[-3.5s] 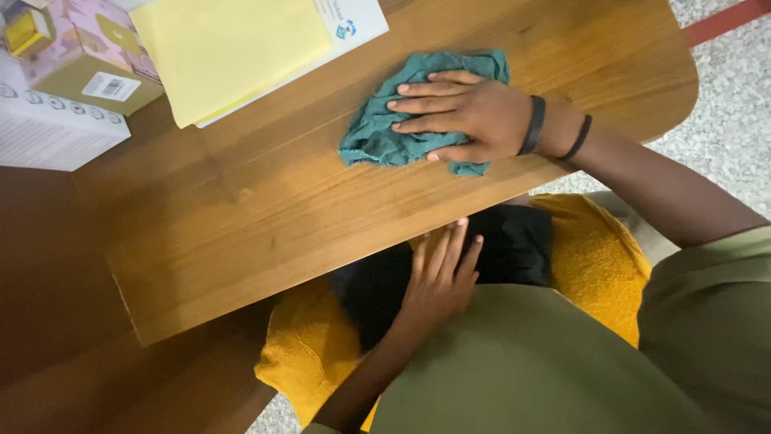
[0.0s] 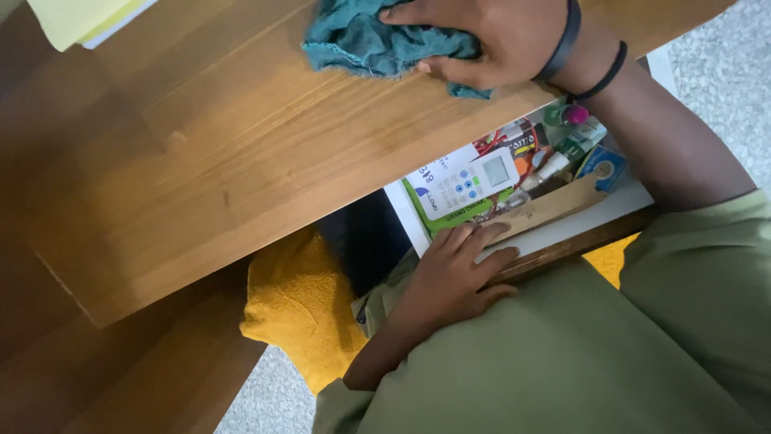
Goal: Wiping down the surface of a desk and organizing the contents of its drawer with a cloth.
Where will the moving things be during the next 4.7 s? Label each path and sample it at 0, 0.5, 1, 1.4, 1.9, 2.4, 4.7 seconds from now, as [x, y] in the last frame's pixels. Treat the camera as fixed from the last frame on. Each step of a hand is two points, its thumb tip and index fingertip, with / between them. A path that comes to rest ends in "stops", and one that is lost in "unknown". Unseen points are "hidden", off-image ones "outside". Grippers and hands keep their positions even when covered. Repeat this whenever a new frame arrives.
teal cloth: [385, 39] [441, 35] [493, 31] [532, 28] [537, 264] [505, 279] [624, 247]
white remote control: [472, 183] [489, 180] [487, 189] [470, 186] stops
left hand: [515, 294]/[513, 253] [471, 207]/[477, 159] [515, 241]/[516, 197] [522, 296]/[524, 268] [512, 305]/[503, 246] [528, 318]/[521, 234] [381, 258]/[375, 219]

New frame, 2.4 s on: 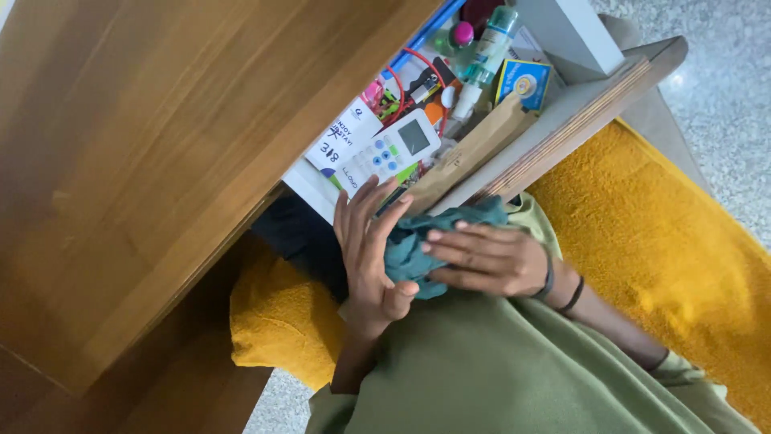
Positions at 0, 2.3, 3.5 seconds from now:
teal cloth: [434, 244] [539, 175] [260, 370]
left hand: [413, 284]/[403, 196] [296, 259]/[289, 221] [129, 397]/[152, 367]
right hand: [470, 270]/[450, 259] [576, 238]/[549, 208] [294, 390]/[273, 399]

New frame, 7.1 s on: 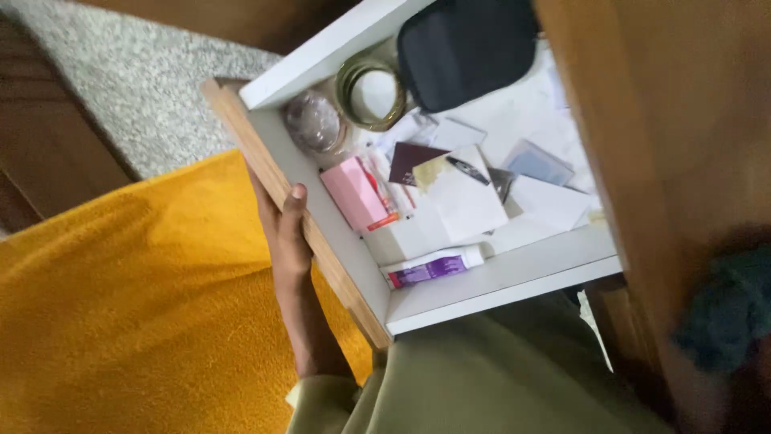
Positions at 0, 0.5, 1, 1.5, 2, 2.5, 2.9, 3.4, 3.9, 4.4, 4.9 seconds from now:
teal cloth: hidden [594, 65] [661, 80] [643, 101] [648, 93] [582, 99] outside outside outside stops
white drawer with purple tube: [434, 175] [421, 166] stops
bunch of gold bangles: [371, 93] [371, 93] [364, 94] [374, 91] [370, 93] [393, 77] outside outside outside stops
black zippered case: [467, 48] [467, 48] [467, 48] [467, 48] [467, 48] [467, 48] [467, 48] [467, 48] [452, 51] [432, 39] [477, 13]
left hand: [299, 183]/[249, 145] [365, 151]/[329, 92] [346, 158]/[354, 119] [350, 133]/[363, 114] [358, 131]/[363, 111] [383, 120]/[380, 113] [639, 45]/outside outside [434, 83]/[417, 54] [405, 145]/[392, 51] [397, 113]/[379, 53]

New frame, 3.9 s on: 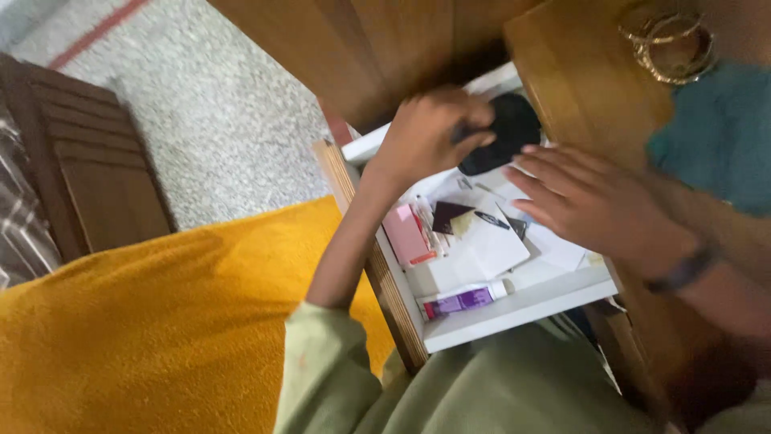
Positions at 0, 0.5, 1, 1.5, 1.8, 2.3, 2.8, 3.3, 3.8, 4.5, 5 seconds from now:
black zippered case: [496, 133] [482, 128] [514, 111] [543, 186] [516, 170] [539, 129] [493, 157] [503, 143] [465, 105] [465, 131] [506, 157]
left hand: [493, 138]/[484, 121] [471, 176]/[475, 113] [469, 152]/[461, 119] [497, 203]/[509, 113] [498, 188]/[491, 117] [471, 187]/[488, 104] [503, 208]/[490, 127] [505, 213]/[475, 109] [474, 156]/[466, 119] [469, 184]/[469, 142] [495, 198]/[486, 125]
right hand: [531, 203]/[521, 163] [498, 152]/[483, 125] [546, 134]/[542, 93] [591, 147]/[558, 137] [544, 206]/[539, 146] [597, 121]/[599, 105] [565, 165]/[570, 148] [562, 159]/[560, 137] [511, 187]/[539, 149] [558, 185]/[562, 164] [582, 182]/[581, 179]

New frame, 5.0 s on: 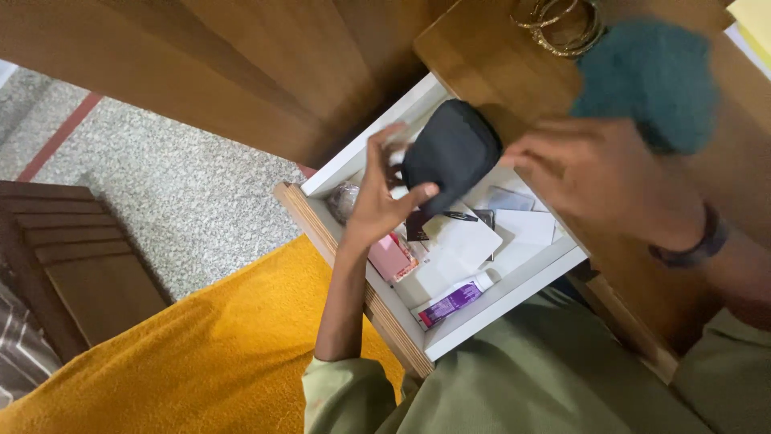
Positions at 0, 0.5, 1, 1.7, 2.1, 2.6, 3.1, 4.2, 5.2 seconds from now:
black zippered case: [449, 157] [459, 170] [433, 189] [546, 54] hidden hidden hidden hidden hidden
white card with yellowish corner: [464, 239] [464, 239] [464, 239] [464, 239] [464, 239] [464, 239] [464, 239] [464, 239] [535, 115]
dark maroon card: [419, 224] [419, 224] [419, 224] [419, 224] [419, 224] [419, 224] [419, 224] hidden [443, 195]
left hand: [444, 198]/[419, 134] [439, 195]/[452, 142] [394, 187]/[416, 175] [428, 169]/[430, 139] [424, 175]/[425, 165] [428, 220]/[419, 191] [445, 202]/[440, 162] [448, 248]/[451, 210] [457, 194]/[449, 184]
right hand: [512, 164]/[512, 161] [506, 180]/[507, 180] [490, 170]/[481, 180] [572, 97]/[606, 62] [664, 11]/[667, 5] [493, 188]/[493, 176] [463, 202]/[458, 169] [648, 75]/[646, 57] [568, 103]/[567, 93]

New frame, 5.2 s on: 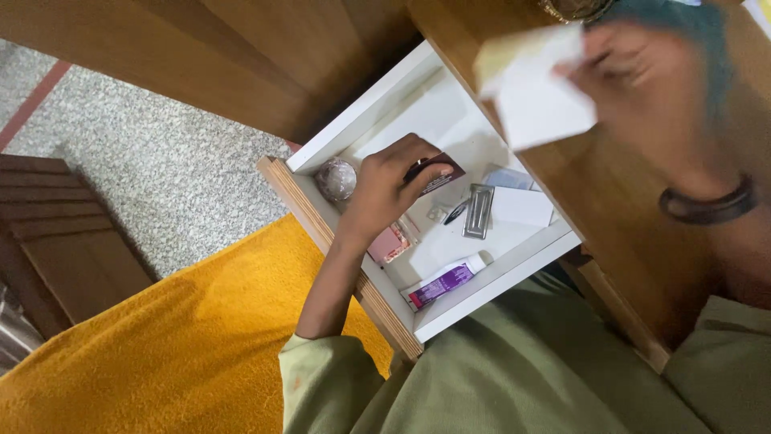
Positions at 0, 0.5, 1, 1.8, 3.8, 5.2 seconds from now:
white card with yellowish corner: [537, 87] [631, 26] stops
dark maroon card: [436, 172] [426, 158] [602, 18] outside hidden hidden
small rectangular metal piece: [478, 211] [478, 211] [478, 211] [464, 163] hidden hidden
white card and bluish plastic sleeve: [520, 201] [520, 201] [520, 201] [520, 201] [476, 208] [689, 37]
left hand: [450, 172]/[442, 161] [429, 160]/[432, 146] [448, 169]/[454, 157] [463, 181]/[464, 172] [468, 213]/[475, 201] [507, 200]/[524, 168]
right hand: [571, 75]/[571, 64] [548, 130]/[554, 95] [659, 52]/[648, 45] [493, 180]/[479, 136] [624, 126]/[616, 77] unknown

